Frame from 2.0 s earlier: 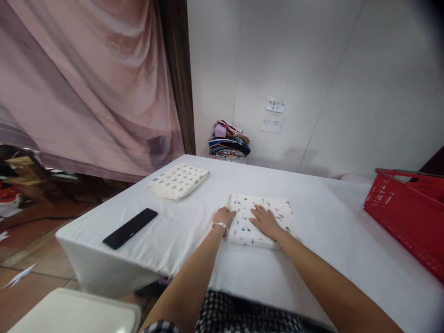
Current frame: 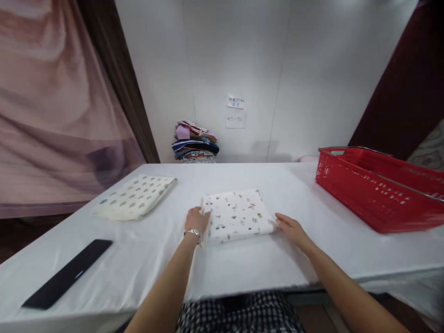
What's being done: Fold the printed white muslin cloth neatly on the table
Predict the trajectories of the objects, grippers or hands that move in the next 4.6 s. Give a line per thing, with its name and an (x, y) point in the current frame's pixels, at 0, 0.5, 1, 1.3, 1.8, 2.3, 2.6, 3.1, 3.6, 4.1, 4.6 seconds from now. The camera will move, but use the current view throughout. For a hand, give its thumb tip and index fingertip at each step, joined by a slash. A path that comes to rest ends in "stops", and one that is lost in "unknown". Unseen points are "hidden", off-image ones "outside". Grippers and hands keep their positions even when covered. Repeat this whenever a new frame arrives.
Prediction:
left hand: (209, 212)/(204, 209) (224, 220)/(218, 211) stops
right hand: (277, 221)/(273, 214) (266, 216)/(264, 211) (272, 225)/(271, 221) (272, 226)/(268, 217) (274, 229)/(270, 219) (240, 206)/(240, 194) (245, 202)/(248, 193) (244, 203)/(246, 194) (229, 203)/(232, 193) (230, 203)/(232, 194) (229, 230)/(225, 223)

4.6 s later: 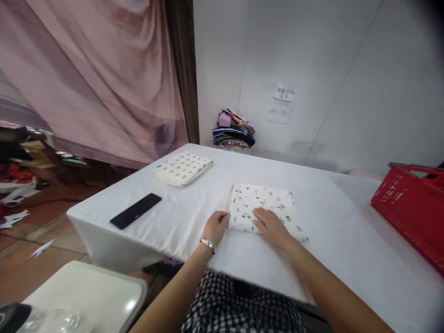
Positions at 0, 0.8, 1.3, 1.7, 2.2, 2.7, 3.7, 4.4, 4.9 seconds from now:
left hand: (228, 216)/(228, 217) (231, 214)/(228, 219) (233, 208)/(231, 215) (232, 204)/(230, 211) (240, 211)/(240, 204) (238, 209)/(239, 203) (229, 197)/(226, 189) (228, 199)/(225, 196) (239, 186)/(235, 181)
right hand: (255, 221)/(251, 213) (256, 224)/(251, 217) (256, 224)/(251, 217) (255, 224)/(251, 216) (255, 224)/(251, 216) (278, 226)/(273, 221) (290, 234)/(286, 229) (273, 202)/(274, 199) (290, 207)/(294, 210)

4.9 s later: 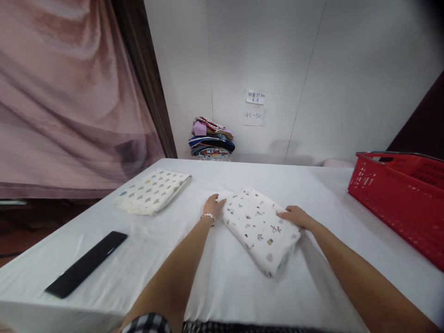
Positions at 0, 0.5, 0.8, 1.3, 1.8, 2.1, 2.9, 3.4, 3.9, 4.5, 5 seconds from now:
white muslin cloth with small mixed prints: (259, 225) (267, 221) (268, 220) (259, 218) (259, 221) (260, 221) (259, 220) (259, 219) (259, 222) stops
left hand: (223, 200)/(218, 196) (238, 224)/(236, 219) (253, 224)/(240, 216) (235, 219)/(228, 211) (241, 255)/(233, 236) (239, 251)/(235, 240) (234, 254)/(234, 246) (255, 243)/(250, 230) (256, 245)/(249, 228) (253, 208)/(245, 198) (250, 208)/(241, 199)
right hand: (279, 213)/(283, 215) (288, 216)/(294, 214) (290, 219)/(296, 216) (283, 230)/(286, 228) (274, 254)/(268, 243) (279, 254)/(273, 243) (283, 255)/(276, 245) (282, 255)/(276, 244) (256, 208)/(258, 196) (262, 207)/(266, 199) (251, 199)/(254, 189)

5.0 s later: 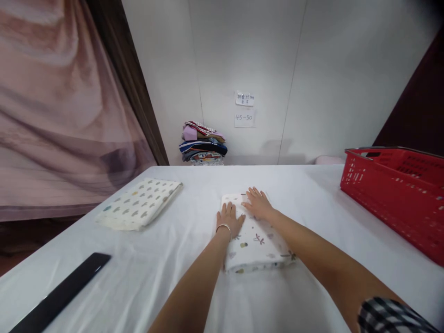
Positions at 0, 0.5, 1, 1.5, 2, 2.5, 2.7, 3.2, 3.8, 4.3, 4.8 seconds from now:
white muslin cloth with small mixed prints: (253, 229) (254, 229) (253, 228) (251, 224) (224, 215) stops
left hand: (244, 215)/(234, 205) (244, 215)/(235, 205) (238, 218)/(229, 208) (231, 216)/(222, 208) (248, 217)/(245, 213) (251, 215)/(251, 216) (250, 212)/(251, 216) (252, 215)/(253, 218) (253, 217)/(253, 217) (253, 218)/(253, 216) (246, 236)/(248, 222)
right hand: (245, 204)/(247, 194) (245, 208)/(247, 199) (267, 224)/(268, 210) (272, 233)/(276, 216) (267, 217)/(264, 211) (264, 205)/(263, 201) (265, 205)/(263, 203) (265, 206)/(262, 203) (262, 202)/(260, 200) (263, 201)/(261, 200) (265, 203)/(264, 201)

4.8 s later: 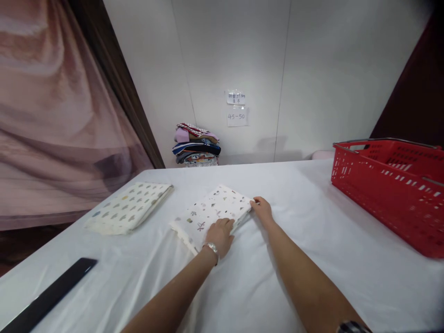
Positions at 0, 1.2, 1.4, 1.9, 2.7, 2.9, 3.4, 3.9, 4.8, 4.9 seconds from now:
left hand: (231, 236)/(234, 222) (215, 237)/(218, 238) (218, 240)/(219, 232) (218, 240)/(221, 237) (233, 251)/(230, 231) (233, 251)/(231, 229) (233, 259)/(230, 235) (205, 270)/(208, 253) (175, 232)/(175, 223) (176, 231)/(176, 223)
right hand: (252, 202)/(252, 200) (240, 220)/(233, 218) (239, 218)/(233, 218) (241, 218)/(234, 218) (226, 228)/(222, 227) (229, 219)/(228, 216) (238, 212)/(239, 206) (218, 234)/(218, 224) (190, 261)/(194, 238) (191, 261)/(194, 238)

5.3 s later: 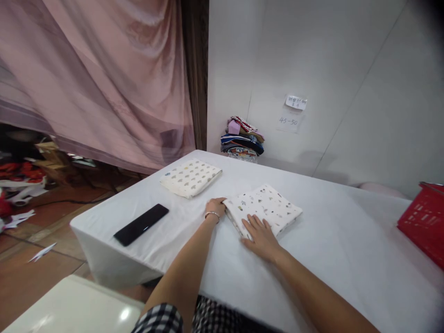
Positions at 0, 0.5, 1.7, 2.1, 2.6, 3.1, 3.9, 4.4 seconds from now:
white muslin cloth with small mixed prints: (262, 212) (262, 212) (263, 212) (259, 216) (257, 217) (257, 217) (261, 213) (267, 223)
left hand: (224, 205)/(227, 200) (222, 205)/(227, 198) (247, 208)/(243, 200) (251, 213)/(247, 203) (250, 213)/(247, 204) (250, 213)/(247, 204) (263, 232)/(259, 220) (242, 249)/(242, 230)
right hand: (243, 240)/(243, 220) (245, 240)/(242, 221) (243, 244)/(242, 227) (251, 205)/(248, 201) (249, 196)/(252, 188) (258, 194)/(260, 186) (290, 211)/(295, 212) (310, 238)/(306, 231)

